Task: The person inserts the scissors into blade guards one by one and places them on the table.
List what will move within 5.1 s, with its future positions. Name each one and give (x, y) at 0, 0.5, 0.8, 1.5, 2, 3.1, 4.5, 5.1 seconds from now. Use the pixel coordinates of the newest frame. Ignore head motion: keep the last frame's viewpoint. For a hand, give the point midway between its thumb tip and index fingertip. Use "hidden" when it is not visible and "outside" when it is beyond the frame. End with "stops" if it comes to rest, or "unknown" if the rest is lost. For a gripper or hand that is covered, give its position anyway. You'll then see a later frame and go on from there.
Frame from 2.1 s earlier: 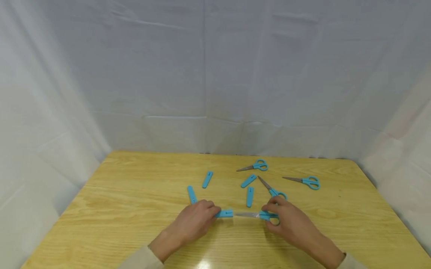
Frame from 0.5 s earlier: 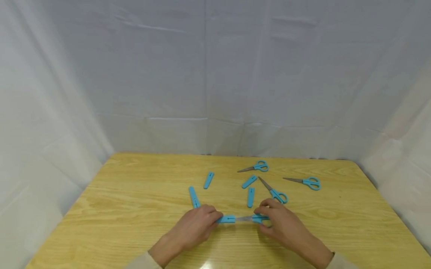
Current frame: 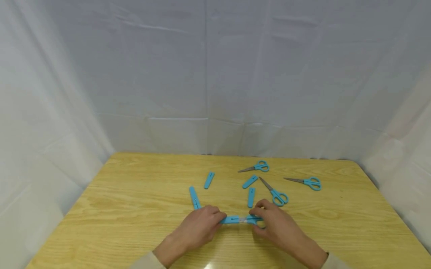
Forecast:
blue-handled scissors: (249, 220) (247, 219) (253, 216) (255, 215) (248, 218) (244, 220) (243, 225) (240, 225)
blue blade guard: (230, 220) (229, 219) (222, 216) (219, 216) (223, 220) (225, 222) stops
left hand: (218, 219) (217, 218) (211, 215) (209, 215) (212, 218) (214, 220) (212, 224) (210, 225)

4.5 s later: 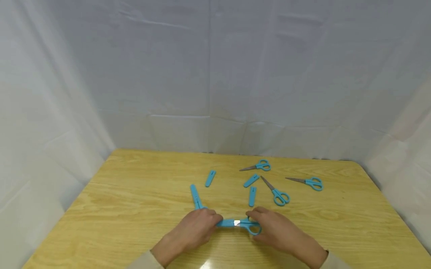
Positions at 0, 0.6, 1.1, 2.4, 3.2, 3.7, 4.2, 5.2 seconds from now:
blue-handled scissors: (243, 223) (241, 224) (240, 224) (232, 225) (214, 224) (198, 215) (184, 207) (171, 210)
blue blade guard: (225, 223) (225, 223) (225, 223) (220, 224) (203, 219) (186, 209) (176, 198) (172, 197)
left hand: (213, 222) (211, 223) (210, 222) (206, 222) (195, 214) (177, 206) (159, 203) (148, 209)
right hand: (242, 223) (241, 224) (240, 224) (232, 227) (213, 229) (196, 219) (183, 214) (165, 215)

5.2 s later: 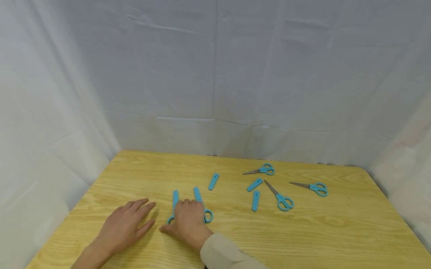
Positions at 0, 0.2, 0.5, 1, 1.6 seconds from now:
left hand: (151, 210) (151, 211) (152, 212) (158, 203) (181, 195)
right hand: (169, 217) (169, 216) (171, 214) (184, 202) (216, 191)

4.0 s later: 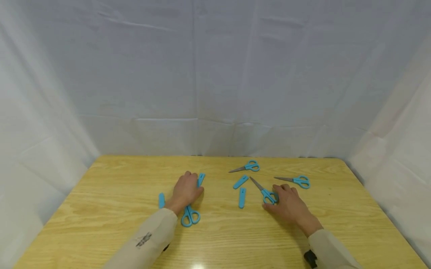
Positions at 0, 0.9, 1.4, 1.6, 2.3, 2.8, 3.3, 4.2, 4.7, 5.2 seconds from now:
blue-handled scissors: (265, 193) (265, 192) (265, 192) (266, 193) (270, 193) (271, 191) (263, 195) (248, 208) (245, 214) (244, 216)
blue blade guard: (200, 181) (202, 179) (203, 179) (202, 178) (202, 181) (202, 181) (205, 191) (208, 208) (208, 211) (209, 215)
left hand: (193, 184) (194, 183) (194, 181) (194, 180) (193, 182) (195, 182) (197, 191) (199, 206) (199, 209) (200, 213)
right hand: (261, 193) (260, 195) (261, 196) (263, 199) (264, 198) (266, 193) (258, 196) (245, 208) (242, 215) (241, 216)

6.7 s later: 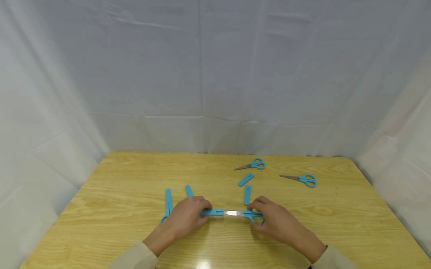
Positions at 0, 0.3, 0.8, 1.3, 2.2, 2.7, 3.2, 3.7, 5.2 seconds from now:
blue-handled scissors: (245, 214) (241, 215) (238, 216) (237, 216) (236, 218) (232, 219) (229, 218) (227, 218) (214, 198)
blue blade guard: (213, 212) (217, 215) (217, 217) (217, 216) (217, 218) (218, 219) (217, 219) (215, 217) (206, 189)
left hand: (205, 211) (208, 213) (208, 216) (208, 216) (207, 216) (204, 218) (203, 217) (206, 213) (171, 206)
right hand: (242, 214) (237, 215) (233, 214) (233, 215) (233, 218) (230, 219) (227, 219) (226, 221) (209, 204)

